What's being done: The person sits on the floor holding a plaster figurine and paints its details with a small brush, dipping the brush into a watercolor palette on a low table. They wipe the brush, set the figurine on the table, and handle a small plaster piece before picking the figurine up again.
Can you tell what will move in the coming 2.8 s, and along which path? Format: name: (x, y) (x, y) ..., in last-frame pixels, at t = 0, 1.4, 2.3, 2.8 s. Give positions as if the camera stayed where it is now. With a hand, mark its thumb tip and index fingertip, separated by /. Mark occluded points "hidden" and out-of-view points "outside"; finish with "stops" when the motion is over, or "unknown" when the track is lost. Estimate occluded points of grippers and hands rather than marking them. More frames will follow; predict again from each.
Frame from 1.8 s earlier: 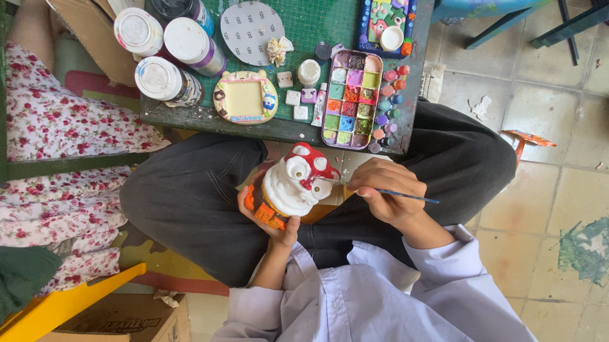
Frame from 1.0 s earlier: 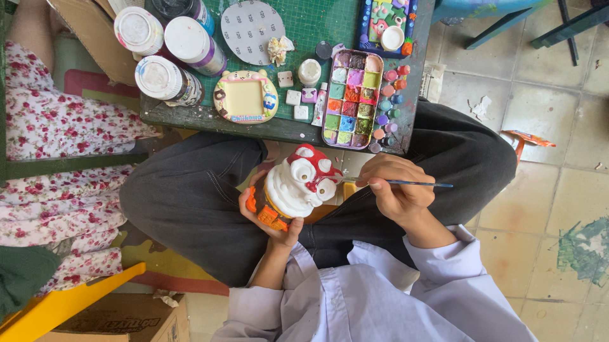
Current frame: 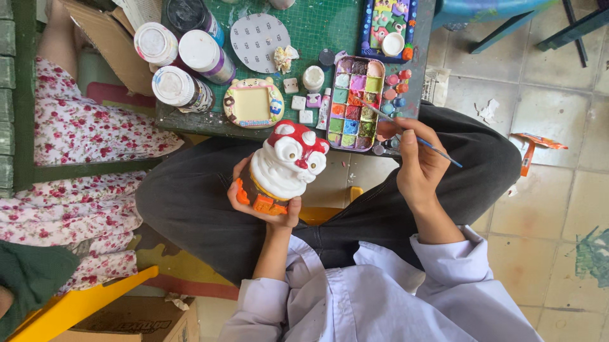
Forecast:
red and white lion figurine: (282, 169) (277, 162) (289, 169) (302, 170)
thin blue paintbrush: (409, 133) (383, 139) (410, 120) outside
left hand: (297, 196)/(231, 181) (299, 182)/(235, 185) (278, 198)/(253, 163) (271, 193)/(293, 152)
right hand: (406, 134)/(399, 121) (368, 143)/(366, 129) (405, 114)/(385, 106) outside

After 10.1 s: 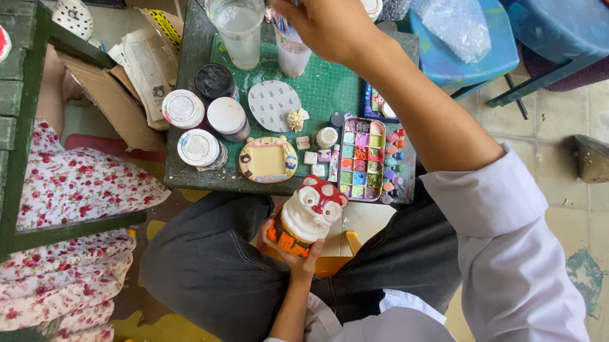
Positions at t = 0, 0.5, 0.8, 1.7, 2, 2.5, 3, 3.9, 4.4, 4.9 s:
thin blue paintbrush: (269, 13) (319, 75) (341, 102) (332, 104) (336, 100) (335, 99) (337, 103) (334, 101) (370, 74) (399, 159)
left hand: (320, 241)/(269, 222) (305, 242)/(265, 217) (301, 245)/(275, 217) (306, 248)/(274, 215) (305, 247)/(271, 215) (305, 248)/(271, 215) (305, 249)/(272, 216) (305, 248)/(269, 215) (300, 251)/(264, 213) (303, 245)/(280, 199)

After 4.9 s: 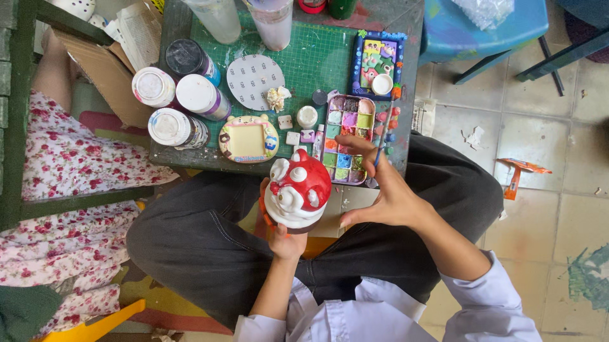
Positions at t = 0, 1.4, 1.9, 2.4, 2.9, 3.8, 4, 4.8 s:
red and white lion figurine: (297, 191) (344, 103) (332, 31) (326, 37) (327, 43) stops
thin blue paintbrush: (382, 141) (455, 29) outside outside (433, 115) (358, 202) (356, 206) (357, 214)
small crumpled paint-stained white wad: (278, 98) (278, 98) (278, 98) (283, 94) (268, 132) (318, 205) (318, 213) (314, 222)
left hand: (283, 226)/(267, 179) (279, 161)/(304, 141) (278, 103)/(264, 83) (284, 99)/(273, 73) (283, 140)/(259, 120) (316, 212)/(292, 175) (318, 218)/(291, 175) (315, 225)/(282, 186)
right hand: (343, 224)/(369, 172) (366, 115)/(414, 76) (321, 45)/(367, 6) (316, 53)/(361, 6) (432, 149)/(412, 141) (366, 202)/(370, 211) (363, 206)/(367, 212) (364, 212)/(368, 216)

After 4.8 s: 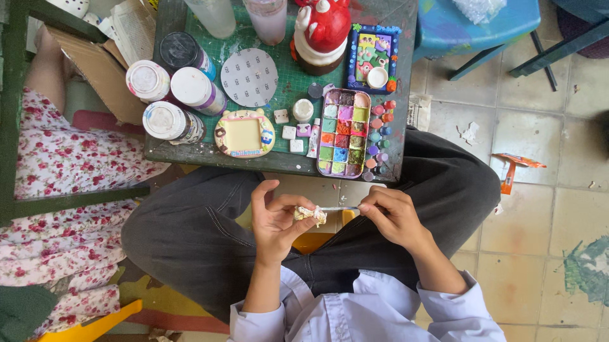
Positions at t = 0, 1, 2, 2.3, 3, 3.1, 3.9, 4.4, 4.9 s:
thin blue paintbrush: (354, 208) (367, 202) (364, 207) (362, 208) (377, 207) (375, 209) (377, 212) (370, 211) (370, 215)
left hand: (312, 219)/(278, 181) (297, 216)/(260, 180) (315, 220)/(277, 176) (315, 220)/(275, 176) (314, 221)/(273, 176) (315, 220)/(274, 176) (318, 221)/(276, 177) (322, 225)/(282, 180) (320, 222)/(290, 193)
right hand: (360, 206)/(365, 210) (377, 205)/(381, 203) (371, 212)/(375, 205) (372, 213)/(376, 206) (387, 212)/(390, 204) (386, 213)/(388, 205) (385, 214)/(389, 206) (381, 215)/(385, 207) (377, 219)/(381, 209)

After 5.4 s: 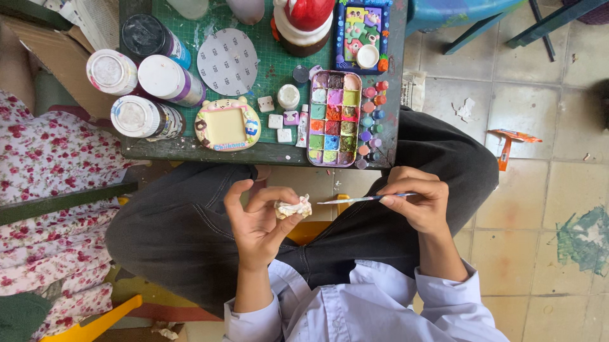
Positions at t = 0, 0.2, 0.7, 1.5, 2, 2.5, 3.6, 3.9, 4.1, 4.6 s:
thin blue paintbrush: (367, 198) (366, 198) (406, 28) outside hidden hidden (365, 185) (365, 193) (365, 194) (356, 187)
small crumpled paint-stained white wad: (293, 207) (300, 208) (291, 171) (287, 161) (274, 156) (268, 151) (294, 194) (293, 202) (288, 201) (280, 198)
left hand: (296, 215)/(253, 180) (304, 216)/(264, 178) (298, 180)/(290, 157) (284, 167)/(284, 151) (262, 160)/(267, 140) (266, 168)/(265, 150) (308, 216)/(283, 201) (308, 214)/(273, 204) (305, 208)/(261, 197) (295, 200)/(262, 198)
right hand: (381, 200)/(383, 193) (381, 198)/(381, 192) (371, 24)/(377, 21) outside unknown

